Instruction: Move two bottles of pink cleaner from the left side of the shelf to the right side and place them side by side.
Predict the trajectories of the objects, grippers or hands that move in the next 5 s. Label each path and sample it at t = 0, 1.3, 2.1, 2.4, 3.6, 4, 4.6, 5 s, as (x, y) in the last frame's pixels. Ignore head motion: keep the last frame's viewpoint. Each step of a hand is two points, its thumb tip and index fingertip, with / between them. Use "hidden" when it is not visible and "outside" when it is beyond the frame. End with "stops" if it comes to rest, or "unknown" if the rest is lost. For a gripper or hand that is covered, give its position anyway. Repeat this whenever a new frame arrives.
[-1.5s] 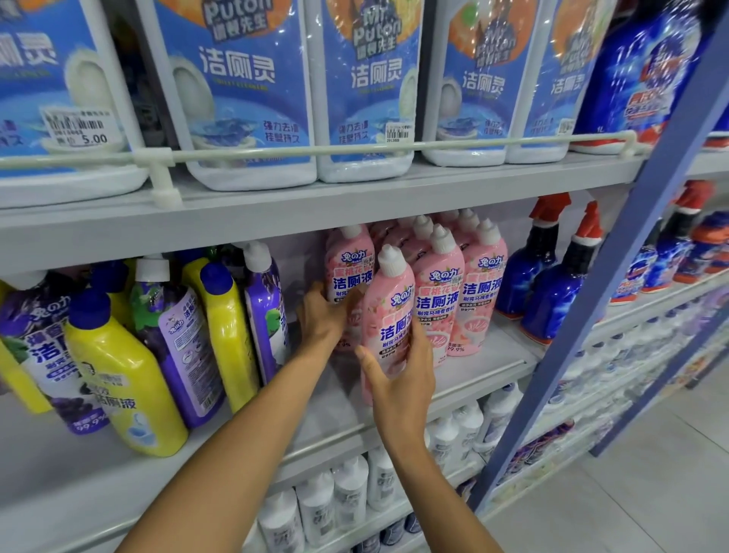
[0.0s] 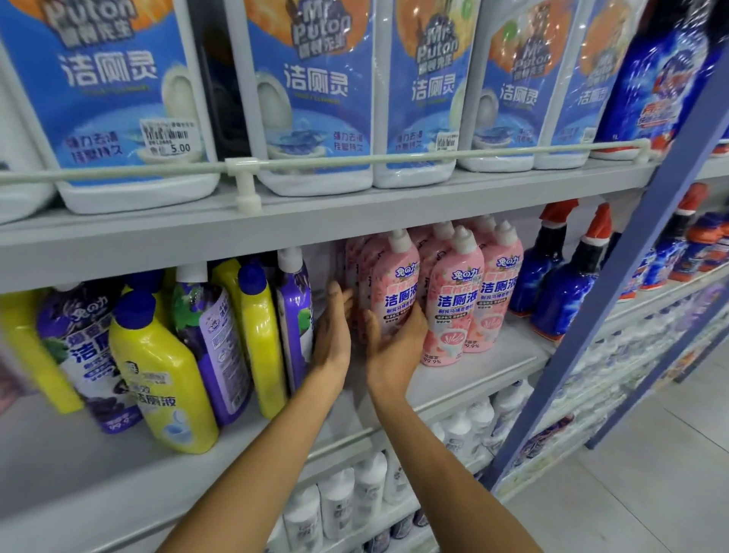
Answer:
purple cleaner bottle: hidden outside outside outside (155, 401) (201, 396) (213, 385) (215, 379)
purple cleaner bottle: (91, 359) (91, 359) (76, 332) (5, 405) (250, 367) (290, 372) (290, 363) (290, 357)
left hand: (335, 275)/(354, 289) outside outside outside (159, 399)/(154, 359) (200, 387)/(179, 347) (204, 406)/(182, 391) (210, 401)/(186, 384)
right hand: (372, 309)/(409, 302) (10, 416)/(47, 397) (26, 352)/(76, 310) outside (237, 373)/(250, 335) (290, 374)/(295, 339) (293, 367)/(310, 325) (290, 366)/(309, 328)

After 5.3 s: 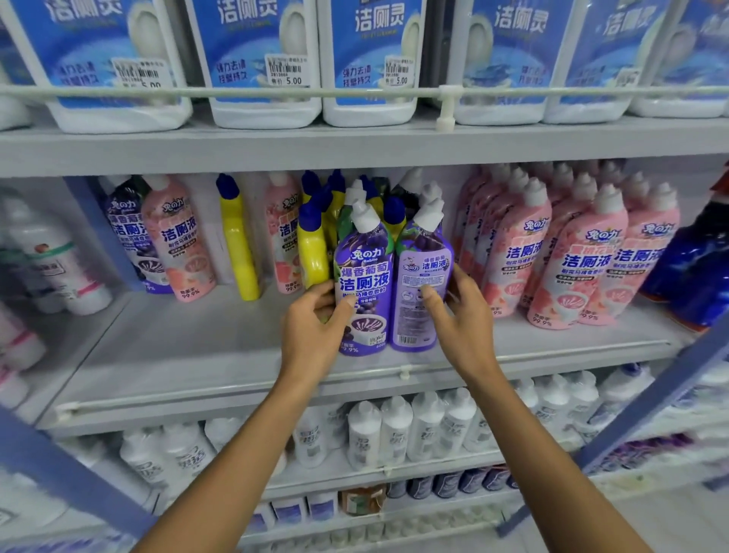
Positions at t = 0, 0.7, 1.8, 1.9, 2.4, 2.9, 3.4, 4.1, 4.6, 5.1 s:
pink cleaner bottle: (179, 239) (179, 239) (185, 247) (180, 252) (155, 287) (208, 278) (449, 264) (501, 272) (522, 270) (532, 268)
pink cleaner bottle: (285, 234) (285, 234) (271, 234) (268, 243) (255, 278) (295, 272) (528, 267) (553, 269) (576, 283) (585, 286)
left hand: (350, 298)/(347, 284) (47, 292)/(141, 295) (188, 237)/(173, 241) (183, 244)/(170, 243) (175, 297)/(161, 279) (226, 306)/(217, 279) (468, 294)/(457, 263) (518, 285)/(503, 260) (540, 280)/(515, 265) (543, 267)/(514, 258)
right hand: (424, 285)/(438, 262) (331, 321)/(330, 313) (252, 206)/(255, 212) (248, 225)/(260, 205) (224, 279)/(246, 254) (257, 270)/(284, 258) (510, 252)/(525, 248) (533, 264)/(585, 245) (556, 272)/(616, 255) (555, 270)/(625, 257)

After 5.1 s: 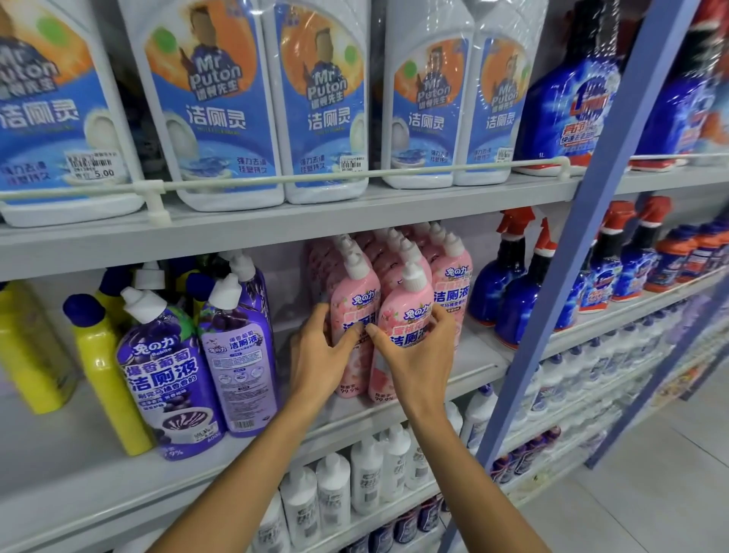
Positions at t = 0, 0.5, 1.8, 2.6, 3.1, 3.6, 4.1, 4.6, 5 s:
pink cleaner bottle: (354, 324) (359, 321) (353, 316) (352, 304) (383, 284) (370, 287) stops
pink cleaner bottle: (403, 334) (398, 330) (381, 335) stops
left hand: (360, 323)/(341, 316) (362, 322)/(347, 312) (345, 296)/(340, 289) (344, 296)/(339, 291) (357, 268)/(359, 265) (354, 261)/(358, 252) (355, 268)/(360, 256) (352, 271)/(357, 257) (357, 271)/(363, 257)
right hand: (369, 325)/(428, 302) (363, 320)/(418, 296) (369, 307)/(392, 295) (366, 311)/(397, 296) (474, 248)/(471, 234) (452, 256)/(451, 246) (450, 259)/(447, 245) (454, 257)/(453, 243) (477, 237)/(468, 232)

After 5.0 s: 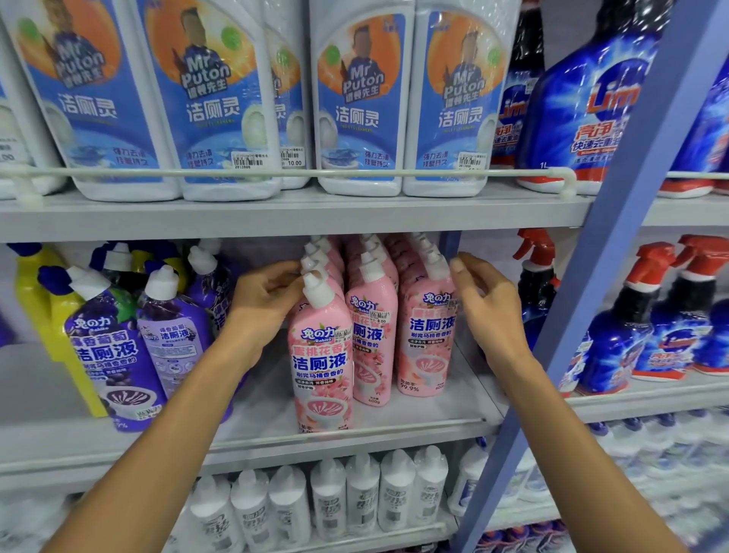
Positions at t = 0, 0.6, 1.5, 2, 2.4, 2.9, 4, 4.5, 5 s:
left hand: (309, 280)/(313, 267) (309, 281)/(310, 267) (306, 283)/(306, 264) (309, 281)/(310, 263) (306, 291)/(312, 277) (288, 278)/(294, 266) (305, 265)/(313, 262) (309, 239)/(313, 234) (294, 248)/(300, 249)
right hand: (456, 261)/(458, 253) (361, 289)/(381, 275) (379, 293)/(383, 267) (493, 247)/(474, 242) (448, 293)/(439, 286) (459, 263)/(445, 266) (428, 243)/(425, 257) (416, 218)/(416, 233) (435, 229)/(427, 247)

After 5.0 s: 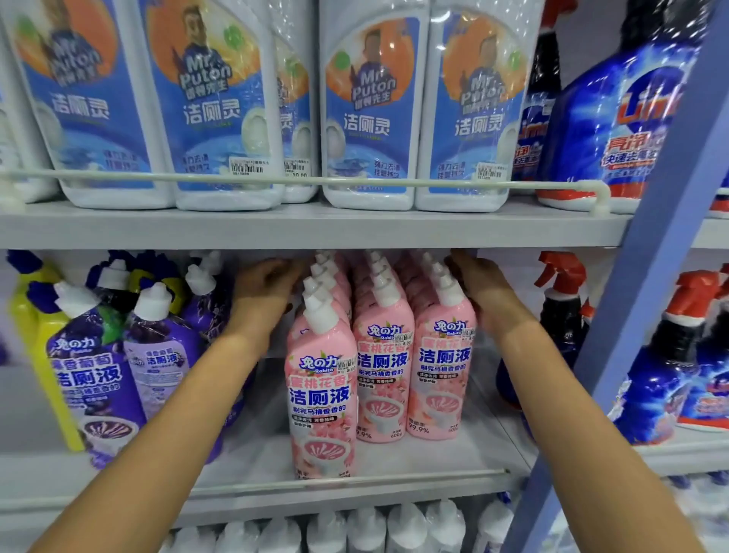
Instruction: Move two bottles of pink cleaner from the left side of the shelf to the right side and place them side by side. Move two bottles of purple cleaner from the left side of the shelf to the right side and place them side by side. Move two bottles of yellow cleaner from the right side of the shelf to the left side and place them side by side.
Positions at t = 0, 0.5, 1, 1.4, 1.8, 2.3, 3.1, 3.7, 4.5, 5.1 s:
purple cleaner bottle: (97, 379) (97, 379) (97, 379) (97, 379) (97, 379) (97, 379) (83, 388) (152, 382) (176, 376) (177, 378)
purple cleaner bottle: (163, 359) (163, 359) (163, 359) (163, 359) (163, 359) (163, 359) (150, 381) (200, 386) (219, 379) (216, 382)
left hand: (298, 270)/(304, 270) (326, 391)/(302, 346) (310, 397)/(288, 342) (309, 396)/(285, 342) (237, 370)/(263, 364) outside/(31, 432) (76, 377)/(68, 349) (140, 377)/(134, 358) (154, 368)/(172, 343) outside/(42, 336)
right hand: (449, 253)/(440, 272) (454, 317)/(450, 317) (443, 329)/(448, 320) (443, 333)/(451, 318) (485, 343)/(458, 338) (309, 491)/(309, 437) (135, 367)/(192, 345) (183, 363)/(230, 362) (208, 357)/(231, 364) (63, 397)/(141, 371)

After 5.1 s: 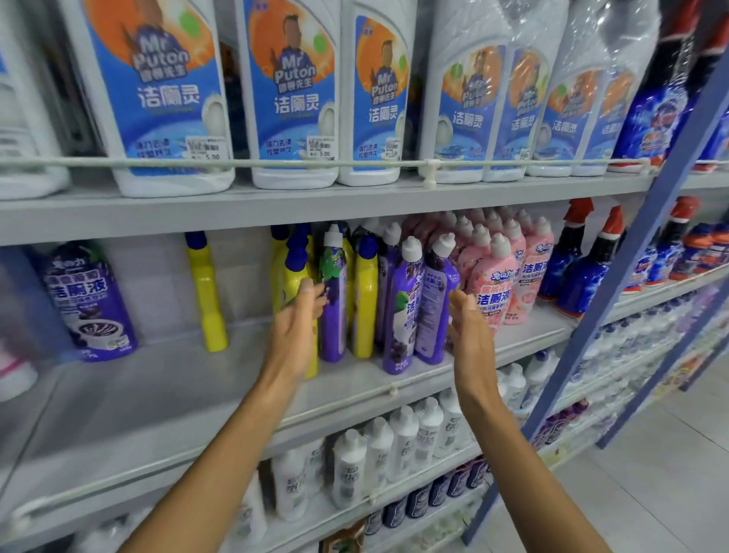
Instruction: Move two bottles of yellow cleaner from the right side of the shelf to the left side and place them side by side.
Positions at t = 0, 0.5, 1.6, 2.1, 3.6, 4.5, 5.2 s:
yellow bottle with blue cap: (297, 308) (295, 315) (133, 344) (150, 332) (103, 325) (126, 321) (126, 321)
yellow bottle with blue cap: (364, 299) (359, 294) (341, 323) (218, 319) (168, 311) (193, 311) (194, 309)
yellow bottle with blue cap: (206, 292) (206, 292) (206, 292) (206, 292) (137, 315) (160, 311) (160, 311)
purple cleaner bottle: (87, 301) (87, 301) (87, 301) (87, 301) (87, 301) (91, 298) (89, 317)
left hand: (305, 283)/(327, 286) (307, 279)/(285, 272) (141, 322)/(127, 314) (154, 318)/(150, 320) (104, 314)/(105, 303) (66, 274)/(56, 257) (92, 298)/(61, 292)
right hand: (471, 295)/(446, 288) (346, 259)/(360, 257) (338, 327)/(361, 299) (215, 312)/(235, 286) (155, 307)/(171, 297) (178, 308)/(202, 296) (183, 305)/(202, 295)

